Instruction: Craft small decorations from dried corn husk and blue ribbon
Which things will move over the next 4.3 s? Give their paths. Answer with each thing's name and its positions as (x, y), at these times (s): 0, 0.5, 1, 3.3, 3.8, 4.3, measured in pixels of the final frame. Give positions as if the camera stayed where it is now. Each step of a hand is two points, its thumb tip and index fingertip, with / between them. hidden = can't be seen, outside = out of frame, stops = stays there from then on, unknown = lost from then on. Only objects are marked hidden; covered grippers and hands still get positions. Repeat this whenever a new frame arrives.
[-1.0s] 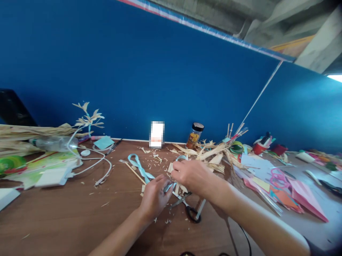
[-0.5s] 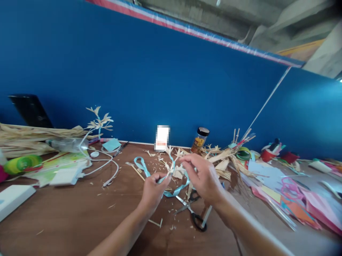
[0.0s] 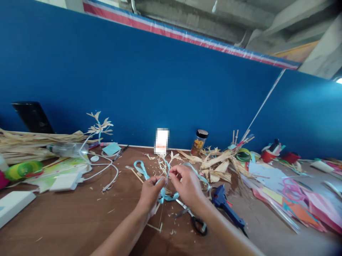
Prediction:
corn husk flower sprig with blue ribbon: (167, 171) (168, 170) (167, 172) hidden (139, 159) (139, 159)
right hand: (172, 174)/(170, 173) (170, 175)/(168, 174) (173, 173)/(170, 172) (183, 198)/(177, 194) stops

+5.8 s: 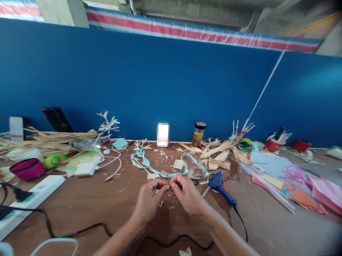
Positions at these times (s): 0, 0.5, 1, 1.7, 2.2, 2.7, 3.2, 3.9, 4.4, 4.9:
left hand: (168, 185)/(169, 187) (165, 182)/(166, 184) (166, 182)/(168, 184) (163, 182)/(166, 178) (175, 193)/(177, 188) (166, 183)/(164, 186) (160, 168)/(162, 174) (130, 165)/(126, 158) (130, 168)/(127, 160) unknown
right hand: (173, 183)/(171, 188) (178, 175)/(174, 178) (178, 178)/(172, 176) (182, 179)/(179, 179) (180, 181)/(178, 177) (183, 181)/(179, 176) (180, 187)/(176, 184) (168, 177)/(168, 175) (158, 179)/(157, 180) (157, 177)/(157, 179)

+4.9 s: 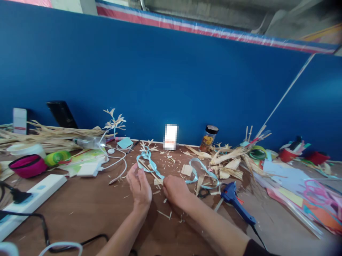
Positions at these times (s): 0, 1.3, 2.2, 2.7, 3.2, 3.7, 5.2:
wide square corn husk piece: (186, 170) (186, 170) (186, 170) (186, 170) (186, 170) (186, 170) (181, 183)
narrow corn husk strip: hidden hidden hidden (191, 184) (176, 186) (178, 189) (172, 180)
right hand: (166, 184)/(165, 185) (170, 193)/(167, 191) (216, 186)/(211, 188) (194, 175)/(193, 178) (179, 185)/(177, 184) (184, 185)/(184, 189) (187, 173)/(185, 172)

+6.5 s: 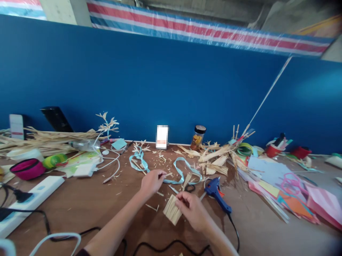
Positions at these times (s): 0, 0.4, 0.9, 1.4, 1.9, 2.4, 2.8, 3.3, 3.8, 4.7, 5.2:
wide square corn husk piece: (173, 210) (170, 230) (168, 239) (169, 241) (166, 240) (176, 193) (174, 174) (177, 173) stops
small rectangular corn husk piece: (150, 179) (150, 179) (150, 179) (150, 179) (150, 179) (152, 181) (151, 181) (149, 182) (149, 180) (155, 175) (160, 170)
left hand: (165, 175)/(167, 175) (163, 173)/(165, 174) (155, 190)/(156, 195) (150, 170)/(152, 171) (147, 180)/(148, 184) (146, 182)/(144, 184) (142, 182)/(144, 183) (140, 182)/(141, 184) (141, 181)/(143, 183) (151, 178)/(154, 175) (152, 171)/(154, 170)
right hand: (177, 201)/(175, 205) (175, 219)/(172, 222) (171, 231)/(170, 233) (172, 235)/(170, 237) (170, 232)/(168, 235) (178, 186)/(174, 186) (171, 169)/(170, 165) (152, 179)/(153, 178) (153, 178)/(152, 179) (155, 176)/(154, 178) (163, 173)/(164, 166)

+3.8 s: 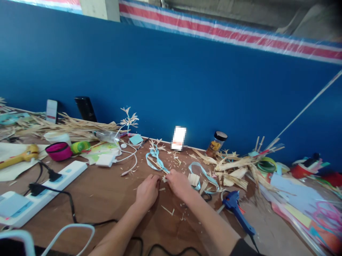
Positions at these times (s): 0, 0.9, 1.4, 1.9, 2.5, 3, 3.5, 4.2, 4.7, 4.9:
small rectangular corn husk piece: (164, 180) (173, 178) (179, 173) (181, 180) (180, 182) (179, 181) (182, 182) (182, 187) (176, 175) (177, 176)
left hand: (158, 180)/(159, 182) (171, 179)/(173, 177) (172, 173)/(173, 172) (176, 183)/(176, 181) (177, 182)/(177, 184) (176, 183)/(176, 183) (177, 183)/(177, 183) (175, 189)/(179, 187) (175, 178)/(173, 179) (175, 179)/(173, 179)
right hand: (170, 179)/(168, 180) (175, 178)/(173, 180) (183, 177)/(183, 169) (182, 182)/(181, 179) (181, 185)/(180, 184) (181, 184)/(180, 185) (182, 183)/(183, 182) (188, 179)/(181, 181) (193, 177)/(192, 173) (191, 181)/(189, 175)

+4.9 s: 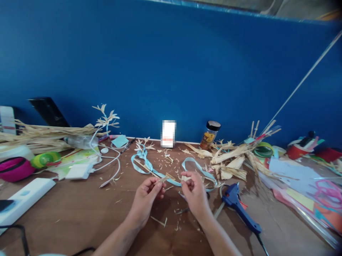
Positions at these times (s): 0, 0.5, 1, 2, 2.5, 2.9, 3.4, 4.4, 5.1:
small rectangular corn husk piece: (163, 180) (161, 180) (167, 187) stops
left hand: (163, 183)/(161, 183) (161, 182)/(160, 183) (165, 190)/(168, 186) (165, 187)/(164, 188) (165, 186)/(163, 176) (166, 187)/(166, 184) (167, 189)/(166, 180) (166, 186)/(168, 189) (168, 187)/(167, 192)
right hand: (182, 182)/(180, 175) (185, 178)/(182, 180) (171, 189)/(168, 186) (172, 185)/(174, 186) (173, 184)/(176, 185) (172, 185)/(178, 182) (171, 187)/(174, 181) (176, 181)/(178, 177) (174, 184)/(179, 178)

